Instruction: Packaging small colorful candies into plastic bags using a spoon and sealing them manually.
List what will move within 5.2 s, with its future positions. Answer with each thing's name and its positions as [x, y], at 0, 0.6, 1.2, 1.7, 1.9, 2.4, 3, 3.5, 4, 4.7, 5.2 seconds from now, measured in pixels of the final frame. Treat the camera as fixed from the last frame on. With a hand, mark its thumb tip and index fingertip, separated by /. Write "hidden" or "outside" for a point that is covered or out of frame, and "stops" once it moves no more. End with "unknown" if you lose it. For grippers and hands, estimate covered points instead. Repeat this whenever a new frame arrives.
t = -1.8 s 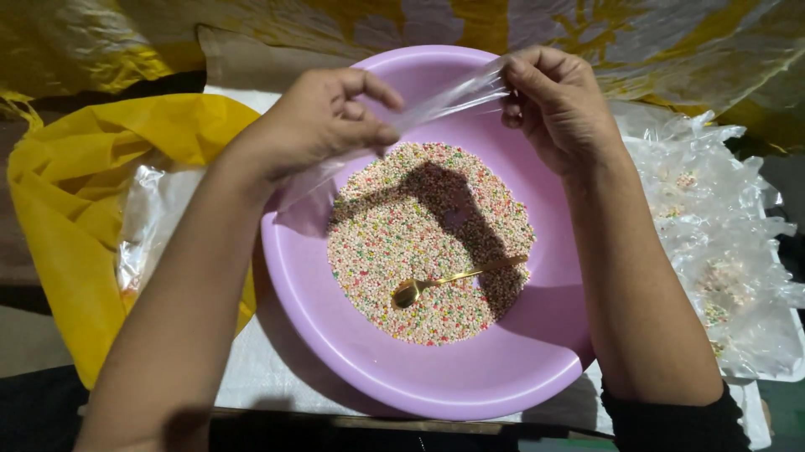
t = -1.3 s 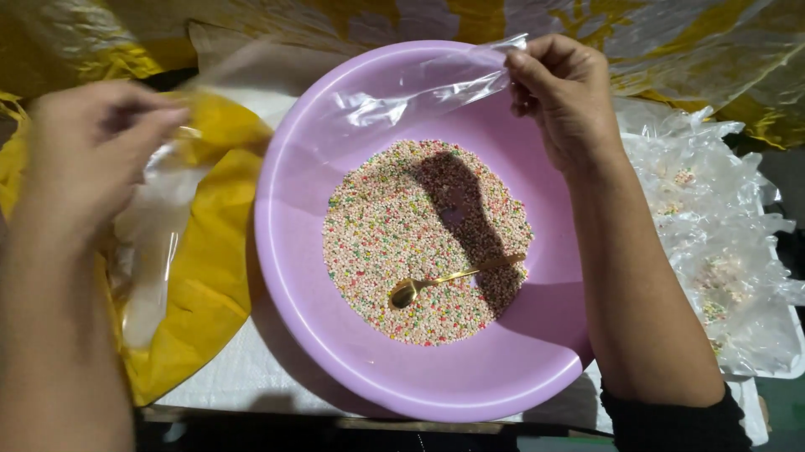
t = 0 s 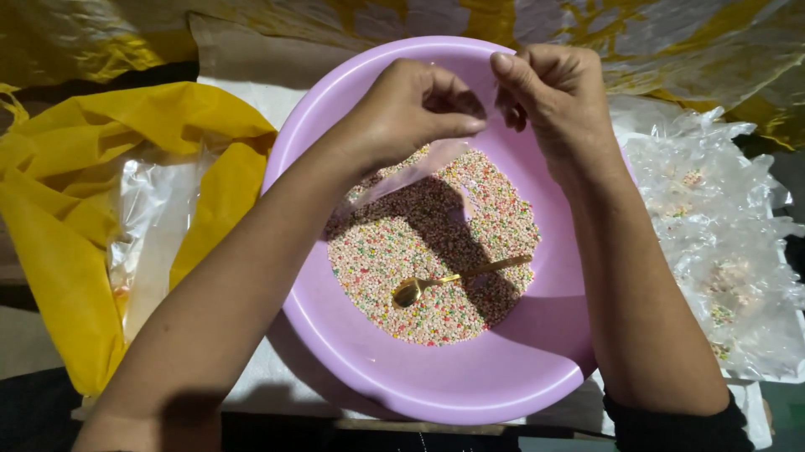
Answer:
gold metal spoon: [441, 280] [427, 282] [463, 258] [538, 122] [529, 86] [478, 239] [425, 293] stops
clear plastic bag: [443, 146] [407, 148] [410, 152] [415, 153] [412, 152] [409, 149] [415, 158] [497, 86] [500, 66] [473, 98] [453, 104]
left hand: [482, 129]/[478, 114] [412, 141]/[424, 109] [422, 143]/[428, 135] [430, 137]/[435, 136] [429, 133]/[435, 133] [426, 123]/[428, 122] [442, 139]/[433, 118] [523, 77]/[521, 93] [497, 61]/[494, 113] [434, 112]/[426, 98] [482, 94]/[455, 103]
right hand: [490, 60]/[505, 102] [465, 273]/[472, 277] [496, 256]/[491, 257] [614, 137]/[599, 116] [605, 92]/[598, 72] [536, 223]/[520, 226] [473, 107]/[475, 106] outside outside [557, 35]/[532, 77] [467, 104]/[473, 96]

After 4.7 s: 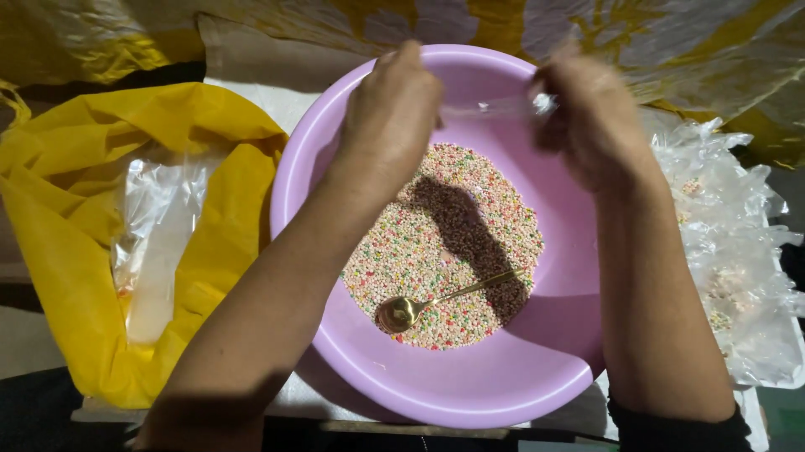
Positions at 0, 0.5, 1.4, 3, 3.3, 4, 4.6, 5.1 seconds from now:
clear plastic bag: [484, 108] [466, 114] [472, 67] hidden hidden hidden hidden hidden
clear plastic bag: hidden hidden hidden hidden [158, 232] [330, 137] [459, 114] [454, 129]
left hand: [444, 120]/[437, 106] [496, 105]/[468, 114] [462, 78]/[461, 85] [399, 63]/[377, 12] [163, 168]/[161, 169] [355, 108]/[333, 79] [451, 132]/[460, 52] [485, 103]/[470, 98]
right hand: [571, 49]/[544, 89] [481, 114]/[486, 106] [491, 89]/[507, 67] unknown

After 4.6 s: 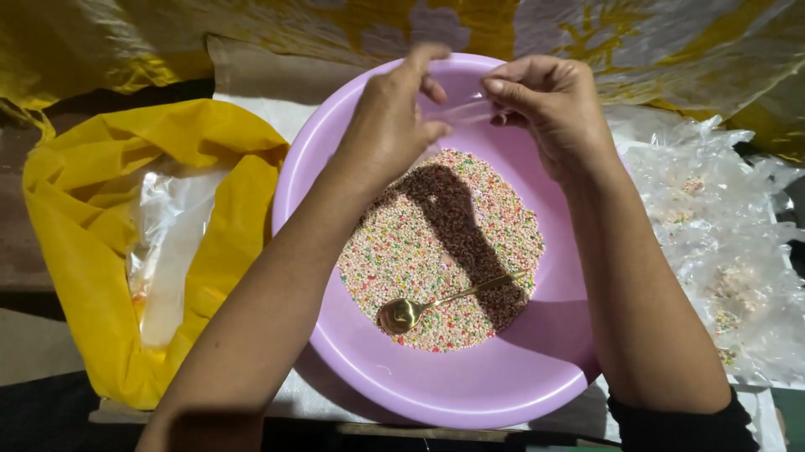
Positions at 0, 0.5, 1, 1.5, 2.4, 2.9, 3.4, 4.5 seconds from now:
gold metal spoon: [436, 303] [436, 303] [431, 308] [430, 309] [579, 170] [600, 39] [588, 108] [427, 279]
clear plastic bag: [453, 119] [449, 134] [432, 109] [436, 117] [445, 120] [457, 131] [448, 130] [466, 121]
left hand: [447, 137]/[452, 60] [477, 108]/[462, 103] [455, 91]/[443, 75] [456, 83]/[455, 65] [470, 109]/[467, 79] [474, 120]/[478, 91] [469, 105]/[473, 75] [502, 130]/[517, 88]
right hand: [487, 84]/[497, 84] [493, 60]/[486, 128] [470, 291]/[470, 291] [466, 303]/[463, 294] [646, 178]/[613, 164] [674, 45]/[654, 22] [648, 136]/[620, 126] [494, 88]/[505, 83]

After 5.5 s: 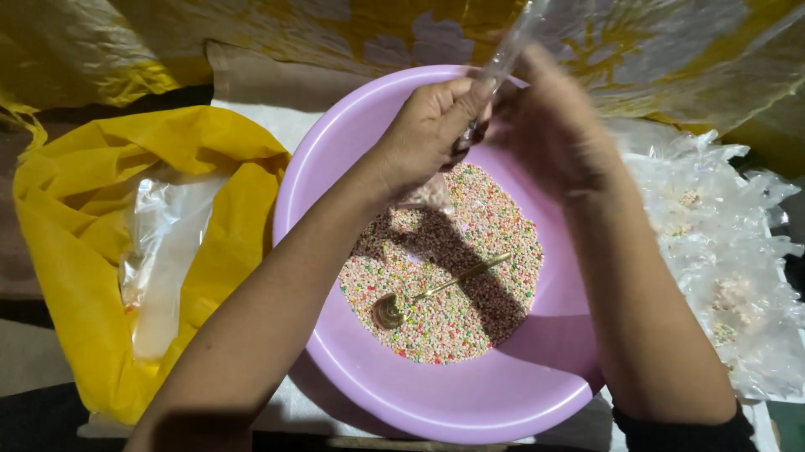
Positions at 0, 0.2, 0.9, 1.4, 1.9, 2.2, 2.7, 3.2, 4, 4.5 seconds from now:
clear plastic bag: [475, 113] [476, 123] [464, 107] [448, 135] [471, 115] [470, 108] [460, 89] [469, 98] [495, 92] hidden
left hand: [489, 86]/[482, 128] [504, 111]/[484, 137] [476, 88]/[472, 77] [474, 100]/[456, 115] [490, 106]/[468, 116] [487, 105]/[475, 106] [465, 82]/[462, 88] [477, 93]/[477, 111] [476, 134]/[475, 101] [246, 149]/[245, 122]
right hand: [527, 66]/[496, 40] [509, 67]/[486, 101] [450, 182]/[458, 186] [462, 116]/[480, 114] [504, 92]/[507, 75] [541, 72]/[551, 54] [462, 122]/[470, 113] [470, 98]/[487, 100] [526, 93]/[518, 80] unknown

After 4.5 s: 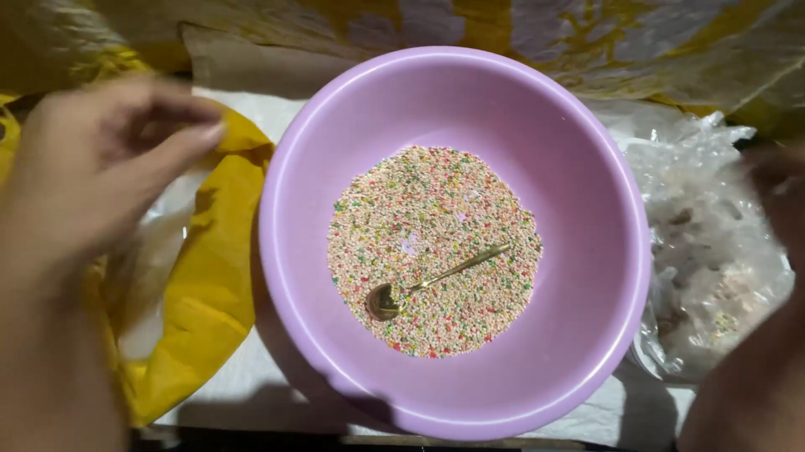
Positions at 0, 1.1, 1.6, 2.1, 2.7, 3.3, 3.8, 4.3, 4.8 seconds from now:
gold metal spoon: [423, 284] [423, 284] [423, 284] [423, 284] [423, 284] [423, 284] [417, 223] [435, 275] [569, 102]
clear plastic bag: hidden [227, 113] [427, 130] [429, 139] [424, 166] [392, 137] [390, 136] [393, 144] [419, 167]
left hand: [221, 140]/[220, 111] [245, 87]/[243, 91] [459, 80]/[477, 81] [443, 102]/[471, 50] [471, 166]/[465, 97] [421, 104]/[407, 55] [417, 103]/[408, 42] [427, 114]/[419, 55] [452, 140]/[454, 74]

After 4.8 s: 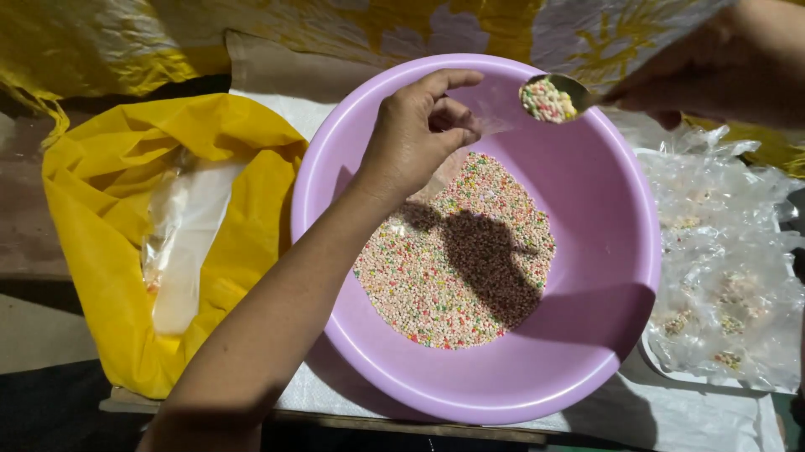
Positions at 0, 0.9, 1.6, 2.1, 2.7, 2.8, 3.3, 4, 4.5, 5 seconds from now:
gold metal spoon: [594, 99] [454, 278] stops
clear plastic bag: [447, 163] [457, 191] [452, 224] [449, 211] [451, 184] [451, 185] [480, 176] [530, 113] [505, 82] [526, 115]
purple basin of candies: [475, 237] [475, 237] [475, 237] [475, 237] [464, 257] [470, 263] stops
left hand: [478, 139]/[483, 79] [458, 128]/[465, 92] [489, 140]/[504, 122] [464, 143]/[469, 129] [473, 155]/[478, 142] [474, 154]/[477, 144] [504, 177]/[508, 131] [521, 118]/[513, 159] [498, 93]/[511, 107] [511, 135]/[474, 159]
right hand: [624, 103]/[620, 111] [514, 237]/[502, 227] [518, 173]/[534, 105] [499, 87]/[500, 94] [531, 116]/[539, 111] [546, 115]/[544, 97] [530, 94]/[539, 85] outside/[760, 5] [509, 76]/[485, 69] [618, 30]/[607, 68]

